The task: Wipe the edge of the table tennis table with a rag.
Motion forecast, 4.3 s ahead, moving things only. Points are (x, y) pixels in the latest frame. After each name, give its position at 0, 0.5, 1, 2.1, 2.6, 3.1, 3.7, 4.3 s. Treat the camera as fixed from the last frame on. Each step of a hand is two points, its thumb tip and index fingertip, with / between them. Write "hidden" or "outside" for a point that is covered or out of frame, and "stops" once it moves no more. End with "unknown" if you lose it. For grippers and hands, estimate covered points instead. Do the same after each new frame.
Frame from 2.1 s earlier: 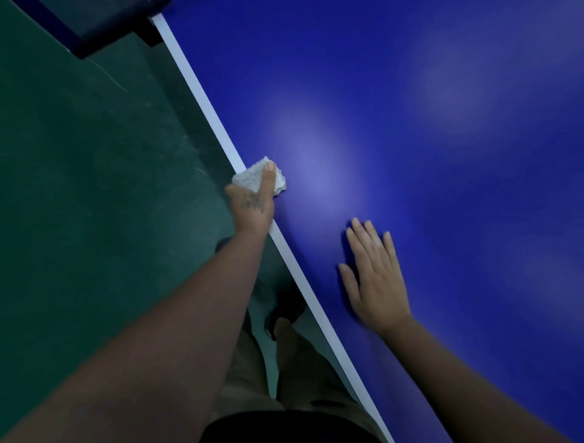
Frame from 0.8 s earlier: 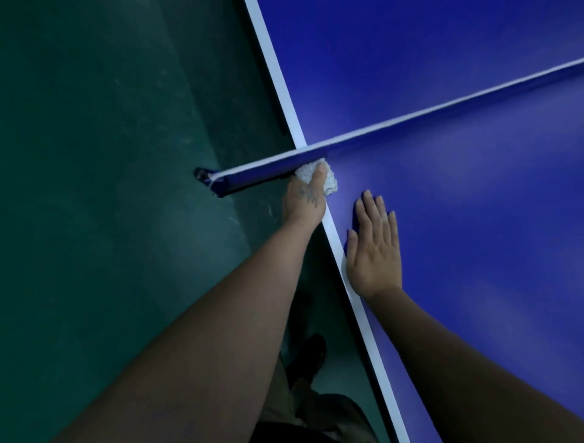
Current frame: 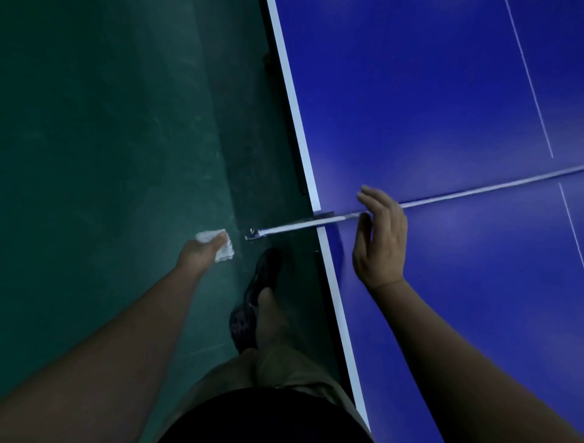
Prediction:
small white rag: (216, 245) (291, 179) (312, 174) (287, 51) (277, 5) outside outside outside
left hand: (226, 234)/(223, 246) (300, 169)/(296, 180) (319, 164)/(302, 172) (293, 39)/(282, 52) outside/(270, 10) outside outside outside
right hand: (367, 216)/(362, 196) (338, 149)/(343, 130) (340, 153)/(346, 130) (309, 51)/(319, 35) (308, 34)/(321, 21) (309, 38)/(322, 24) (310, 27)/(322, 15) outside

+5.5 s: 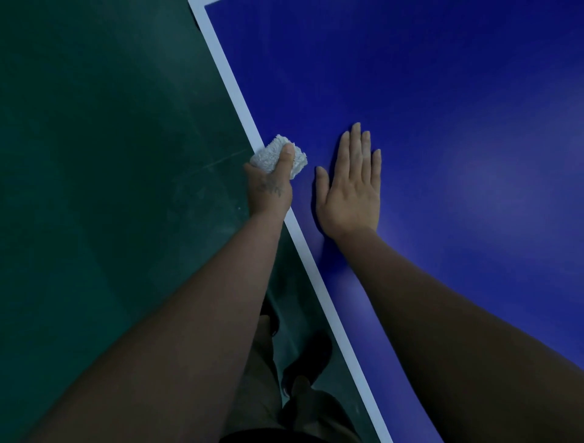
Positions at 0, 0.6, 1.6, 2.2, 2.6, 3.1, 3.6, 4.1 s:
small white rag: (278, 157) (247, 84) (248, 95) (216, 27) (215, 31) outside outside outside
left hand: (287, 145)/(274, 154) (255, 66)/(240, 87) (259, 80)/(232, 93) (227, 18)/(204, 27) (223, 23)/(224, 1) outside outside outside
right hand: (327, 164)/(356, 133) (309, 126)/(342, 91) (310, 127)/(343, 91) (305, 105)/(348, 92) (300, 68)/(346, 85) (308, 43)/(346, 72) stops

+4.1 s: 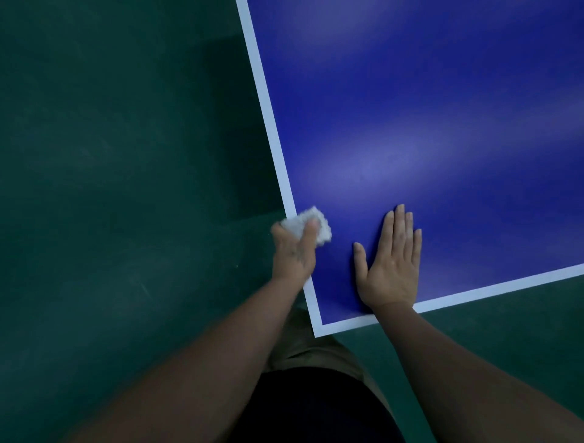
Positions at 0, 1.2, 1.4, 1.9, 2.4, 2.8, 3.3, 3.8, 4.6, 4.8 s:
small white rag: (307, 227) (269, 50) (257, 6) outside outside outside outside outside outside outside
left hand: (314, 218)/(288, 225) (276, 33)/(254, 60) outside/(245, 19) outside outside outside outside outside outside outside
right hand: (363, 242)/(399, 214) (293, 57)/(310, 27) outside outside outside outside outside outside outside outside

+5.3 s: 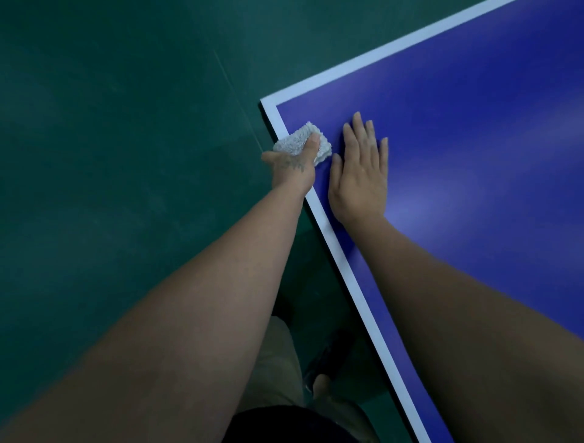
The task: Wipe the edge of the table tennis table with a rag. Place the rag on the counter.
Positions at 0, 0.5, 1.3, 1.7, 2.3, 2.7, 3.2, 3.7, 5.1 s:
small white rag: (303, 143) (286, 108) (280, 94) (279, 78) outside outside outside outside outside
left hand: (315, 133)/(285, 152) (294, 93)/(268, 121) (292, 87)/(283, 106) (283, 92)/(281, 68) outside outside outside outside outside
right hand: (343, 153)/(354, 124) (336, 134)/(353, 108) (336, 135)/(352, 111) (279, 93)/(315, 47) outside outside outside outside outside

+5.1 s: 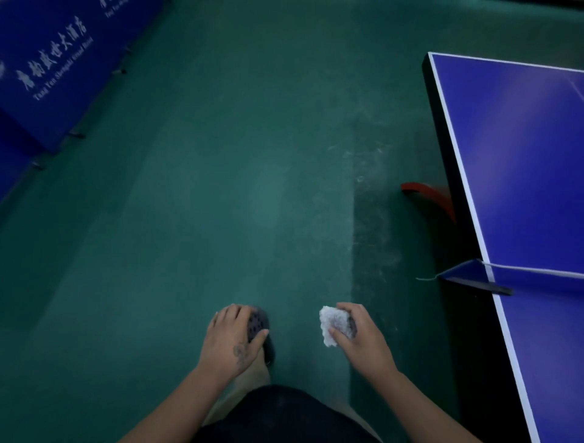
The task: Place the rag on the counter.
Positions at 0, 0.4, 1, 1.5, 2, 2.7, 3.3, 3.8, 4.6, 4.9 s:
small white rag: (336, 325) (338, 229) (360, 135) (358, 74) (356, 36) outside outside outside outside outside
left hand: (265, 327)/(255, 311) (274, 214)/(270, 207) (309, 121)/(305, 117) (316, 73)/(310, 75) (324, 24)/(320, 24) outside outside outside outside outside
right hand: (331, 329)/(336, 308) (334, 233)/(340, 218) (357, 138)/(363, 128) (355, 77)/(359, 69) (353, 40)/(358, 31) outside outside outside outside outside

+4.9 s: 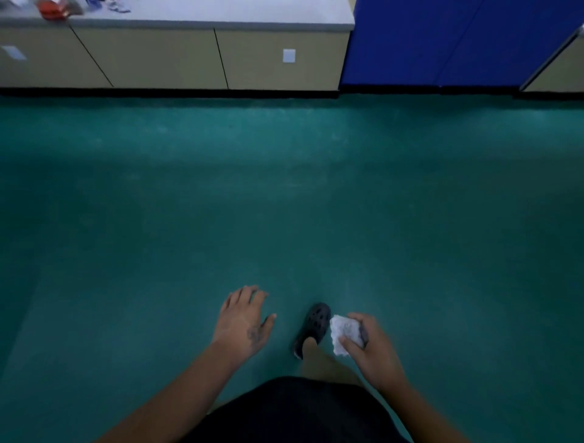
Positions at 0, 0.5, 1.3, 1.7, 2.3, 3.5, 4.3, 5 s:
small white rag: (347, 334) (352, 178) (344, 62) (348, 12) outside outside outside outside
left hand: (273, 312)/(266, 292) (291, 183)/(281, 176) (298, 43)/(291, 47) (309, 10)/(302, 9) outside outside outside outside/(272, 0)
right hand: (342, 340)/(349, 321) (349, 181)/(351, 167) (339, 64)/(344, 56) (347, 16)/(347, 5) outside outside outside outside

